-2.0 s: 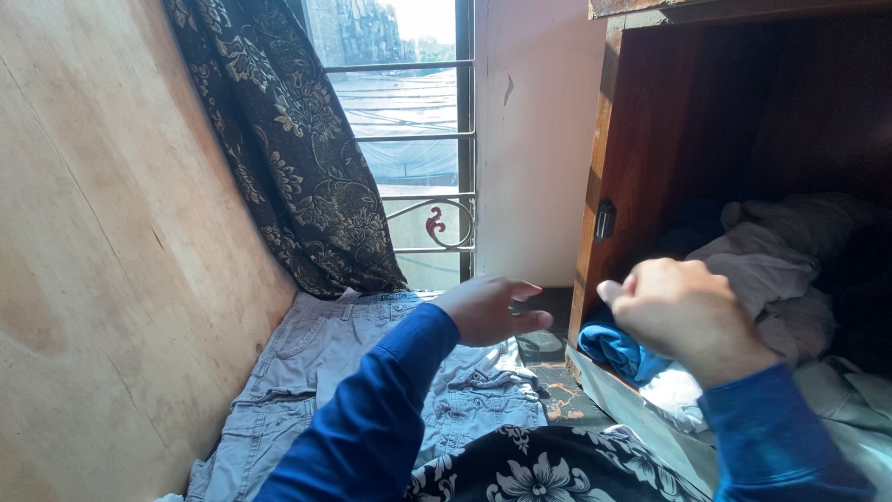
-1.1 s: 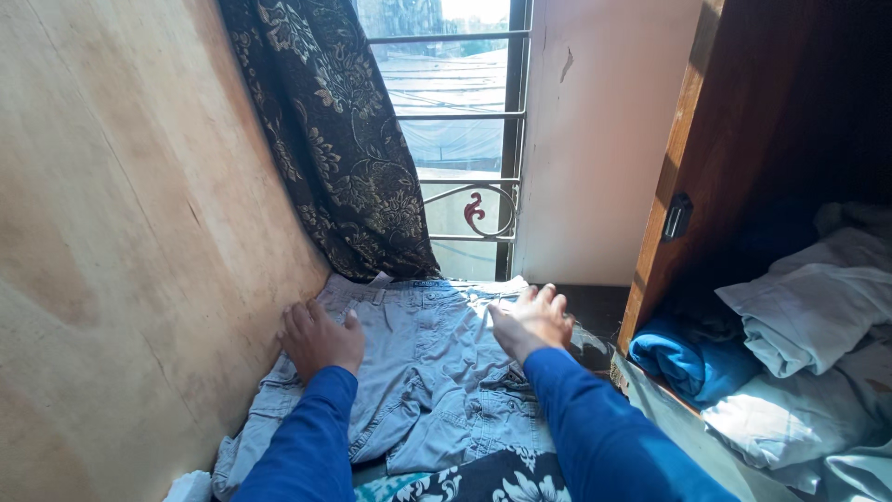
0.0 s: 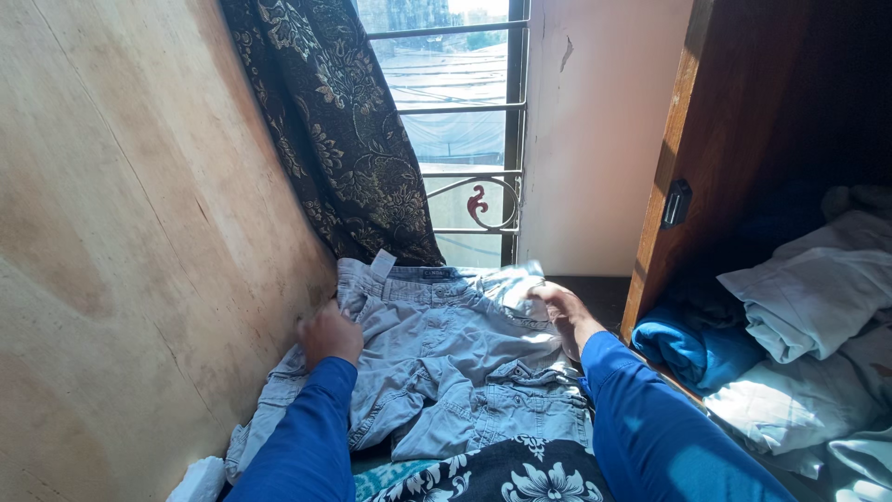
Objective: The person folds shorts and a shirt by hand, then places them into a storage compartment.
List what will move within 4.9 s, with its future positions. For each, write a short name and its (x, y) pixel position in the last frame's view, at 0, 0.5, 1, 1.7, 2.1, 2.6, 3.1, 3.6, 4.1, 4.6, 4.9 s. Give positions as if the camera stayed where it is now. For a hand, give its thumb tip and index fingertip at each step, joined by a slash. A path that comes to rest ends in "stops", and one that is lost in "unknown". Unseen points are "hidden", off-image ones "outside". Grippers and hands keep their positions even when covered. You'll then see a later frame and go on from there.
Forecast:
left hand: (348, 312)/(339, 309) (368, 296)/(353, 296) (336, 314)/(334, 305) (346, 298)/(327, 298) (328, 265)/(317, 277) (329, 268)/(323, 283) (341, 285)/(330, 300) (334, 293)/(319, 305) (336, 301)/(324, 314) (339, 302)/(325, 316) (339, 277)/(327, 290)
right hand: (533, 288)/(523, 289) (538, 292)/(534, 274) (556, 319)/(542, 323) (552, 278)/(565, 283) (555, 271)/(561, 276) (552, 269)/(552, 273) (552, 279)/(558, 283) (551, 281)/(563, 286) (552, 282)/(562, 290) (555, 284)/(564, 290) (560, 280)/(566, 287)

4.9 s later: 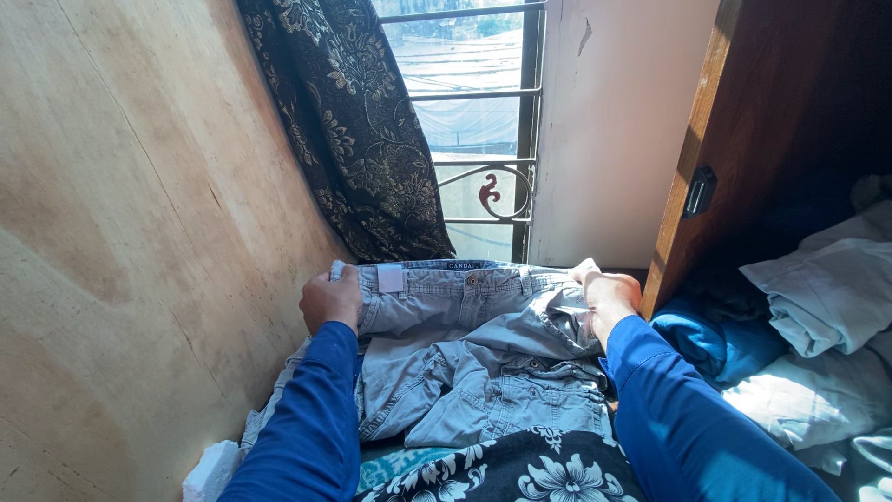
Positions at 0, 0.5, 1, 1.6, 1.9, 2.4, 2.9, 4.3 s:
left hand: (349, 267)/(338, 280) (353, 274)/(342, 287) (365, 252)/(356, 266) (367, 227)/(373, 247) (362, 229)/(371, 242) (366, 222)/(376, 238) (370, 220)/(380, 237) (422, 237)/(428, 245)
right hand: (573, 272)/(579, 279) (570, 268)/(576, 274) (564, 253)/(566, 254) (540, 224)/(537, 244) (543, 221)/(540, 238) (538, 214)/(536, 227) (534, 214)/(529, 228) (509, 223)/(505, 231)

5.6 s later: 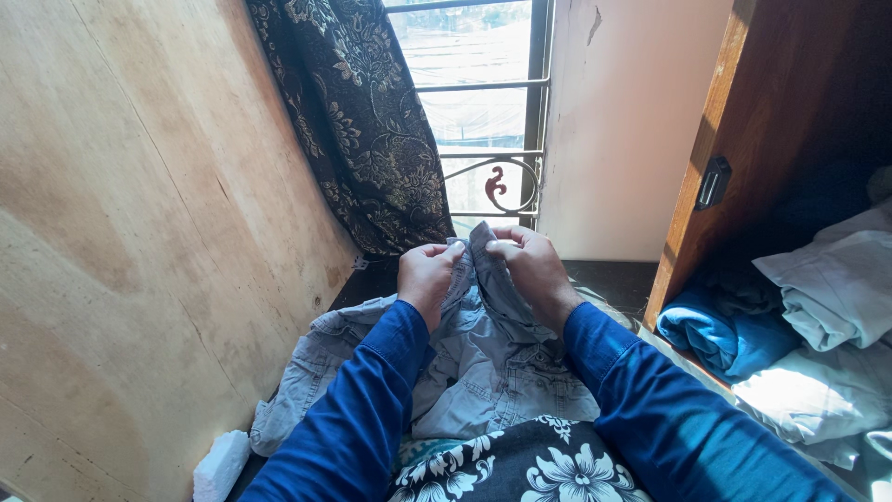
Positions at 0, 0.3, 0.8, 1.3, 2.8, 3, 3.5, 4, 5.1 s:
light gray cargo shorts: (477, 342) (477, 340) (480, 338) (480, 329) (462, 300) (460, 291) (480, 174) (478, 288) (475, 317)
left hand: (460, 245)/(463, 250) (455, 239)/(466, 245) (451, 215)/(452, 213) (471, 208)/(490, 196) (407, 219)/(387, 173) (406, 190)/(395, 165) (365, 155)/(362, 47) (391, 167)/(367, 144) (398, 241)/(399, 176)
right hand: (491, 246)/(480, 238) (486, 248)/(471, 231) (477, 231)/(469, 211) (489, 209)/(495, 200) (528, 191)/(546, 166) (536, 184)/(552, 174) (610, 63)/(654, 37) (549, 132)/(571, 106) (527, 229)/(525, 166)

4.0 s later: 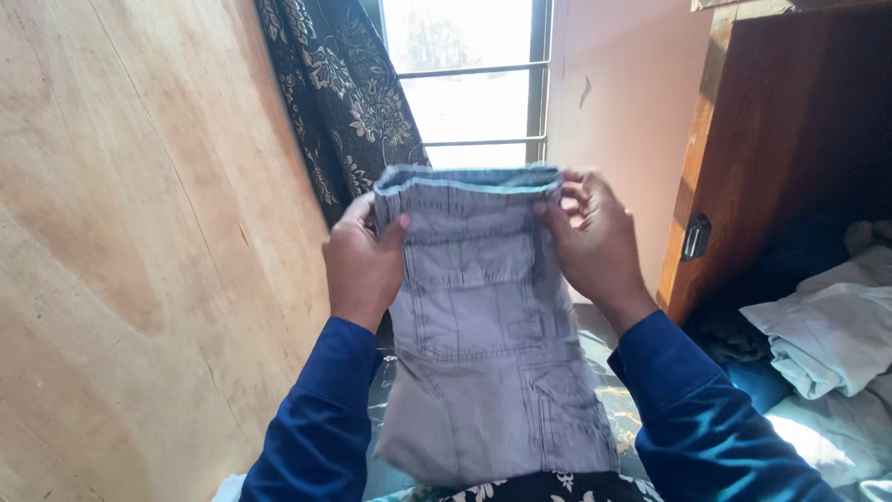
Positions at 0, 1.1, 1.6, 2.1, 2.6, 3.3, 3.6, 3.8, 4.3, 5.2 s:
light gray cargo shorts: (481, 328) (478, 355) (482, 353) (481, 355) (484, 348) (481, 338) (483, 322) (486, 318) (481, 319) (457, 297)
left hand: (405, 219)/(385, 199) (409, 283)/(411, 225) (418, 287)/(423, 251) (428, 292)/(419, 276) (436, 292)/(422, 243) (404, 249)/(392, 243) (406, 233)/(397, 226) (410, 231)/(397, 222) (401, 270)/(431, 265) (404, 291)/(425, 212)
right hand: (544, 192)/(562, 170) (526, 274)/(523, 217) (534, 273)/(521, 251) (530, 304)/(537, 280) (532, 288)/(532, 277) (538, 261)/(544, 213) (544, 230)/(576, 219) (558, 221)/(549, 201) (537, 251)/(548, 205) (527, 305)/(541, 254)

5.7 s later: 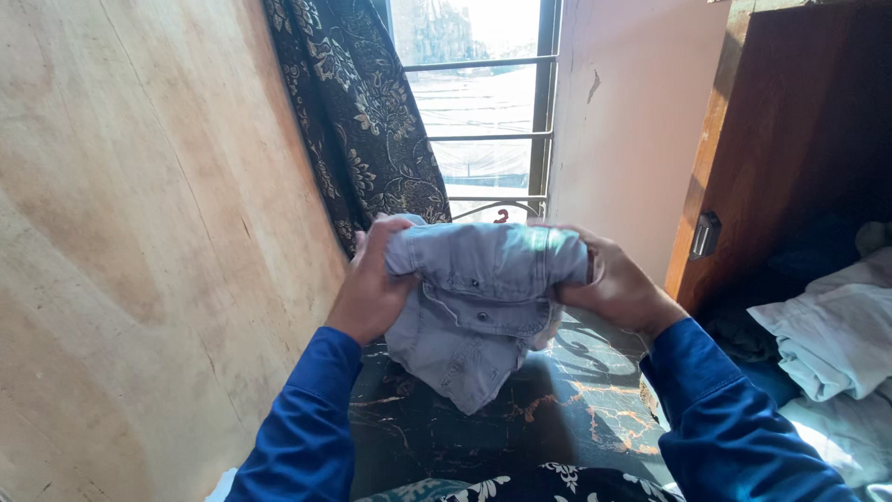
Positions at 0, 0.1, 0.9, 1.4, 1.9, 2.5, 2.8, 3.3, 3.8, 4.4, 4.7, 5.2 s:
light gray cargo shorts: (477, 296) (484, 294) (497, 316) (491, 312) (485, 309) (495, 312) (494, 303) (477, 292) (473, 292) (468, 285) (473, 286) (472, 275)
left hand: (419, 273)/(411, 224) (424, 260)/(383, 207) (433, 263)/(416, 223) (421, 280)/(446, 268) (369, 247)/(431, 247) (431, 274)/(410, 227) (428, 281)/(395, 226) (421, 293)/(424, 249) (408, 279)/(434, 269) (396, 258)/(452, 258) (365, 248)/(448, 246) (390, 264)/(424, 235)
right hand: (554, 298)/(543, 231) (562, 286)/(543, 245) (573, 239)/(546, 232) (556, 289)/(551, 231) (550, 274)/(542, 245) (602, 221)/(538, 252) (558, 286)/(544, 253) (544, 298)/(530, 256) (545, 285)/(535, 246) (525, 301)/(533, 236) (533, 303)/(526, 255) (599, 249)/(545, 231)

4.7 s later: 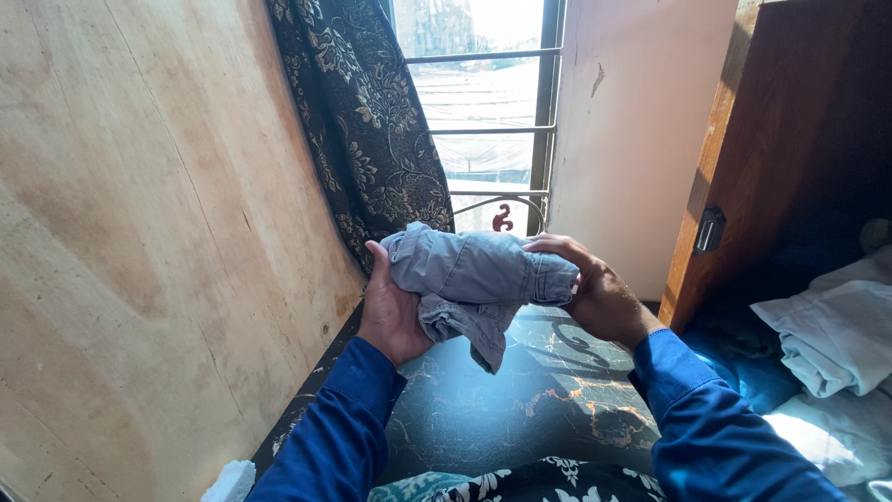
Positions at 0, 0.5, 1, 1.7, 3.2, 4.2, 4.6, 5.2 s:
light gray cargo shorts: (474, 279) (473, 268) (485, 271) (511, 275) (682, 284) outside outside outside
left hand: (364, 240)/(448, 239) (390, 256)/(424, 227) (385, 278)/(419, 221) (375, 248)/(442, 244) (567, 287)/(566, 249) (785, 341)/(791, 317) outside/(856, 289) outside
right hand: (534, 296)/(527, 248) (602, 241)/(546, 224) (582, 272)/(541, 241) (582, 254)/(559, 246) (783, 257)/(747, 246) outside outside outside

